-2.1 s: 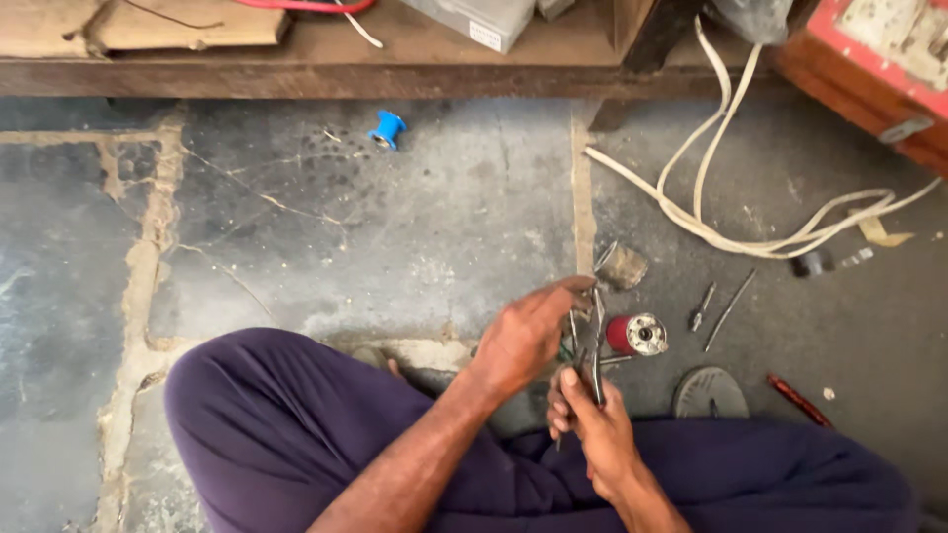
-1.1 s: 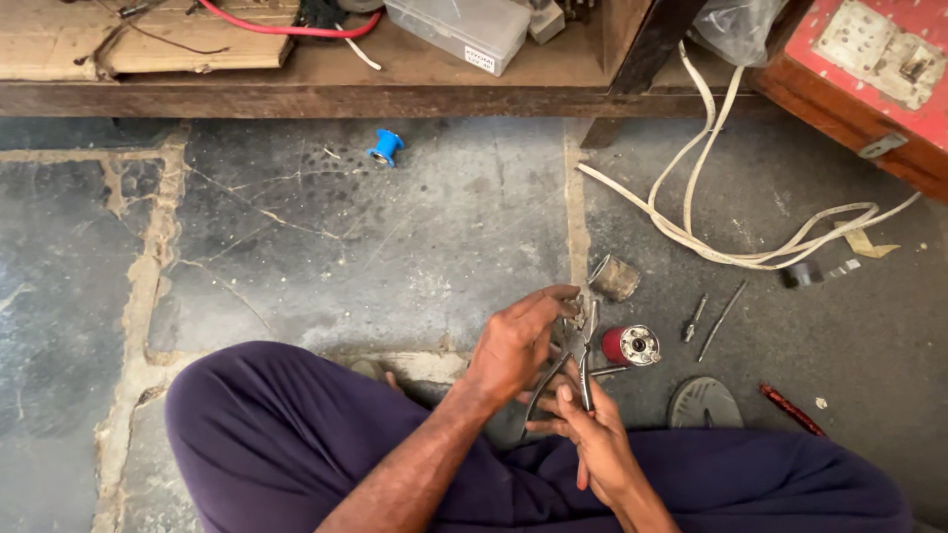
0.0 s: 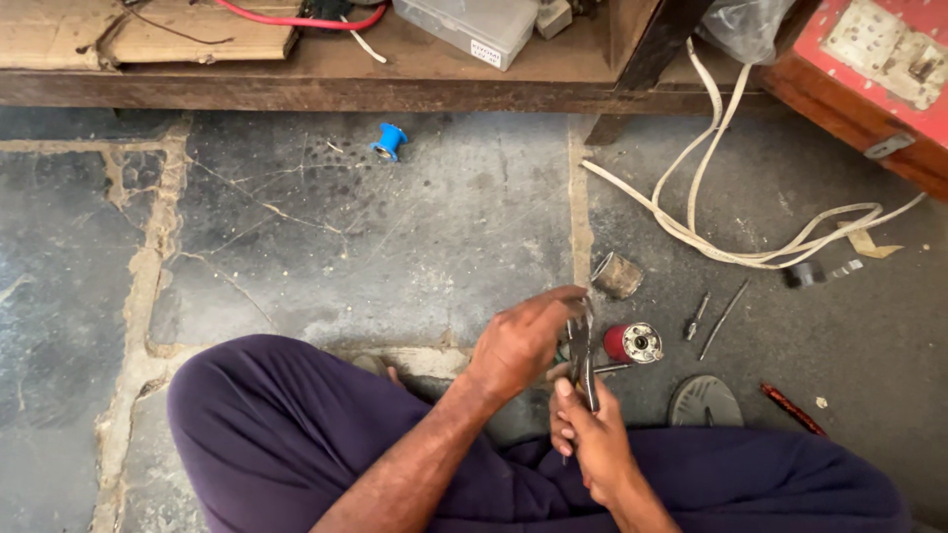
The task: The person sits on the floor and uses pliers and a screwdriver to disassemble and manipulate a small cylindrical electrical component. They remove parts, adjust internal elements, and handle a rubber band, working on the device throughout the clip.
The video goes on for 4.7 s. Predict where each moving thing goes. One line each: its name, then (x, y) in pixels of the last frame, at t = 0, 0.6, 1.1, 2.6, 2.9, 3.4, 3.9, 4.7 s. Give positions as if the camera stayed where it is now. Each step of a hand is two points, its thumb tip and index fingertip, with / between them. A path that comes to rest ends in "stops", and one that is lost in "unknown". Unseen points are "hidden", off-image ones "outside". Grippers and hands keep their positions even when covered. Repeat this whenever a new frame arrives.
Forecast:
left hand: (555, 324)/(574, 310) (554, 329)/(573, 311) (558, 334)/(575, 312) (565, 298)/(568, 301) (560, 297)/(563, 298) (570, 302)/(565, 309) (553, 294)/(555, 305) (565, 303)/(558, 313)
right hand: (562, 385)/(558, 388) (572, 386)/(556, 357) (569, 387)/(551, 367) (555, 397)/(560, 363) (560, 388)/(559, 356) (566, 377)/(559, 353) (561, 380)/(550, 365) (568, 379)/(558, 355)

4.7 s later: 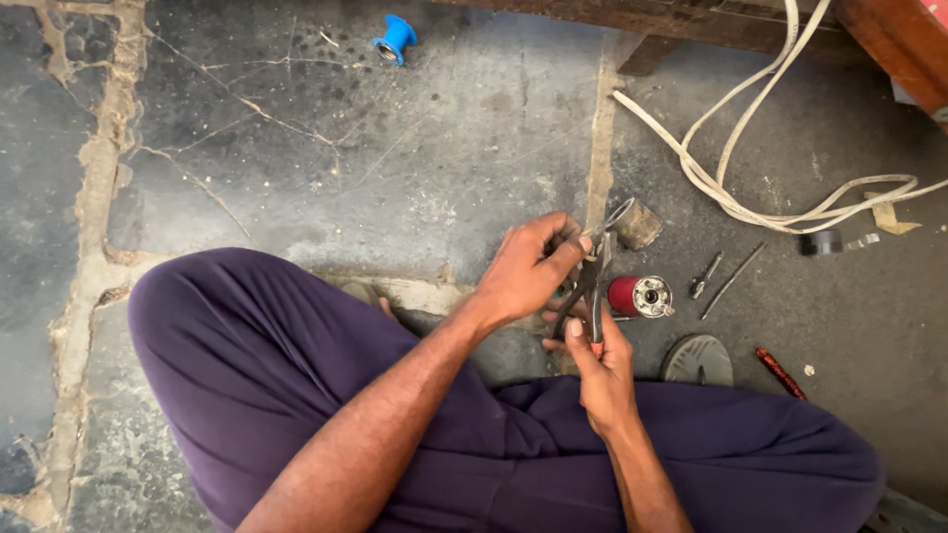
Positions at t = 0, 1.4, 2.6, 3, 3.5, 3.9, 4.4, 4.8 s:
metal pliers: (590, 290) (584, 295) (580, 290) (580, 288) (582, 289) (584, 292) (574, 305) (573, 294)
small yellowish ring-shaped part: (590, 244) (580, 245) (578, 242) (581, 241) (579, 241) (578, 242) (564, 251) (564, 241)
left hand: (584, 241)/(573, 251) (576, 243)/(564, 249) (573, 237)/(569, 249) (577, 239)/(569, 251) (578, 237)/(573, 250) (577, 239)/(572, 252) (564, 246)/(560, 257) (566, 237)/(562, 249)
right hand: (574, 322)/(564, 296) (562, 326)/(559, 333) (559, 322)/(559, 292) (558, 320)/(561, 291) (561, 322)/(557, 302) (561, 323)/(559, 297) (555, 332)/(550, 319) (543, 335)/(545, 309)

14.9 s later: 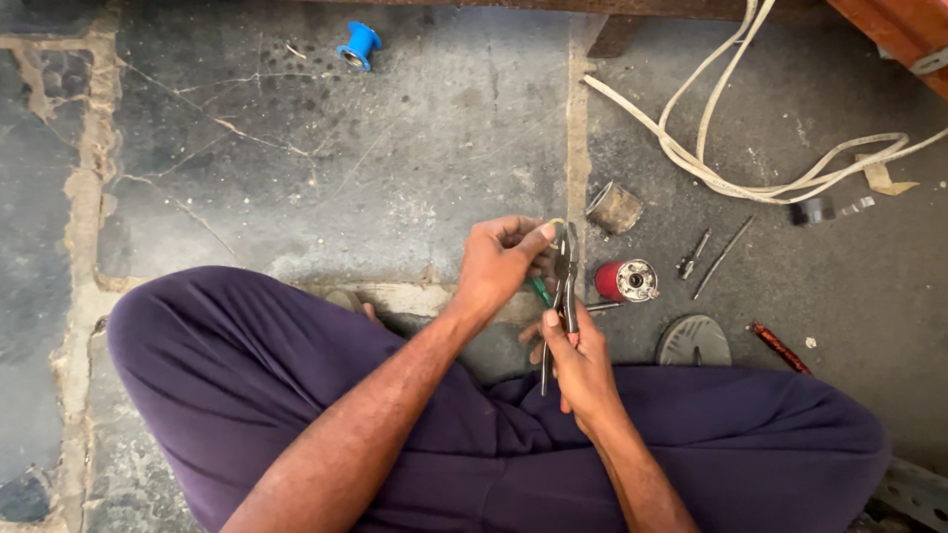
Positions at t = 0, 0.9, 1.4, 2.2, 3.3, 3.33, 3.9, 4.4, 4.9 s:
right hand: (547, 314)/(544, 290) (543, 317)/(559, 279) (549, 314)/(549, 286) (539, 318)/(553, 281) (554, 315)/(551, 298) (553, 313)/(549, 301) (548, 319)/(564, 279) (548, 319)/(551, 288) (546, 311)/(555, 277)

